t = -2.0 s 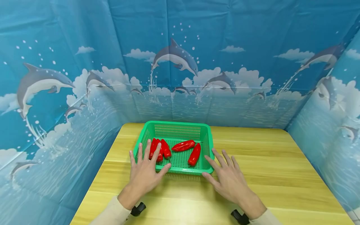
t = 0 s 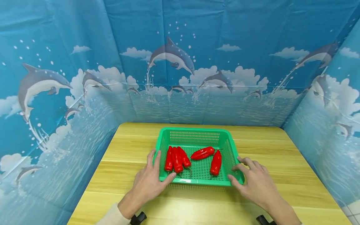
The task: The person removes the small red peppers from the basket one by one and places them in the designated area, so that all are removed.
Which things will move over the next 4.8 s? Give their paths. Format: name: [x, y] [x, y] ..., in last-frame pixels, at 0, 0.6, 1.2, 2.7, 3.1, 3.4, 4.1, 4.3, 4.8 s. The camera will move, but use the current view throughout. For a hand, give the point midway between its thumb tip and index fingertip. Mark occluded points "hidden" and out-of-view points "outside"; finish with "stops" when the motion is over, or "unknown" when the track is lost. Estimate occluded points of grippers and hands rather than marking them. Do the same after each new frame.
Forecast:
right hand: [236, 174] [237, 175] [234, 176] [218, 150] [208, 148] [205, 149] [203, 156] stops

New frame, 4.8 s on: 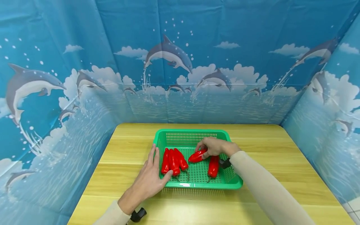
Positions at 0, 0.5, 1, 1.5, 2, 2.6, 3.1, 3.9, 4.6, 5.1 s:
small red pepper: [199, 156] [199, 147] [201, 139] [207, 133] [216, 132] [229, 131] [239, 132] [244, 140] stops
right hand: [204, 156] [203, 147] [205, 139] [211, 133] [220, 131] [234, 131] [243, 132] [248, 138] stops

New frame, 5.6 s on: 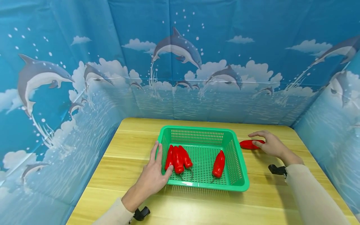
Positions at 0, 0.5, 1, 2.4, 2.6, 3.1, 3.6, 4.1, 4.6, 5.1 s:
right hand: [256, 139] [253, 137] [245, 134] [209, 142] [205, 144] [199, 147] [195, 150] [192, 154] [189, 157] [191, 158]

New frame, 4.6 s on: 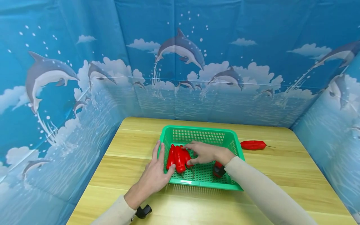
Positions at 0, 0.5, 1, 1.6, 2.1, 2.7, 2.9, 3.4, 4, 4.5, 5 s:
small red pepper: [187, 157] [188, 156] [192, 153] [193, 153] [193, 153] [193, 154] [194, 154] [195, 153] [199, 152] [203, 150] [206, 149]
right hand: [190, 157] [192, 157] [197, 155] [197, 157] [197, 157] [199, 155] [200, 155] [201, 154] [204, 153] [206, 151] [209, 149]

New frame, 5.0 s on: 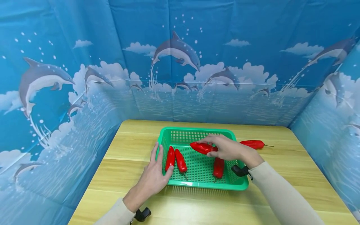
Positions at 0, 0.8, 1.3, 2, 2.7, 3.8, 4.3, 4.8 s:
small red pepper: [204, 149] [212, 146] [216, 146] [223, 143] [230, 142] [239, 141] [245, 141] [251, 143]
right hand: [207, 149] [216, 146] [221, 146] [228, 143] [236, 143] [244, 142] [249, 142] [256, 144]

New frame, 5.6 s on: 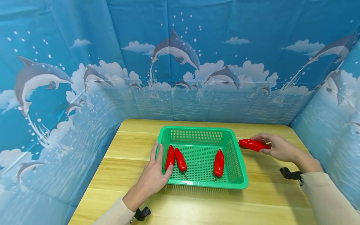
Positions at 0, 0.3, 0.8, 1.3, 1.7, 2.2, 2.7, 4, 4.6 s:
small red pepper: [254, 146] [255, 147] [255, 149] [255, 152] [255, 152] [255, 152] [256, 152] [249, 153] [249, 153]
right hand: [260, 146] [261, 148] [262, 150] [262, 152] [262, 152] [263, 152] [265, 151] [247, 148] [240, 151]

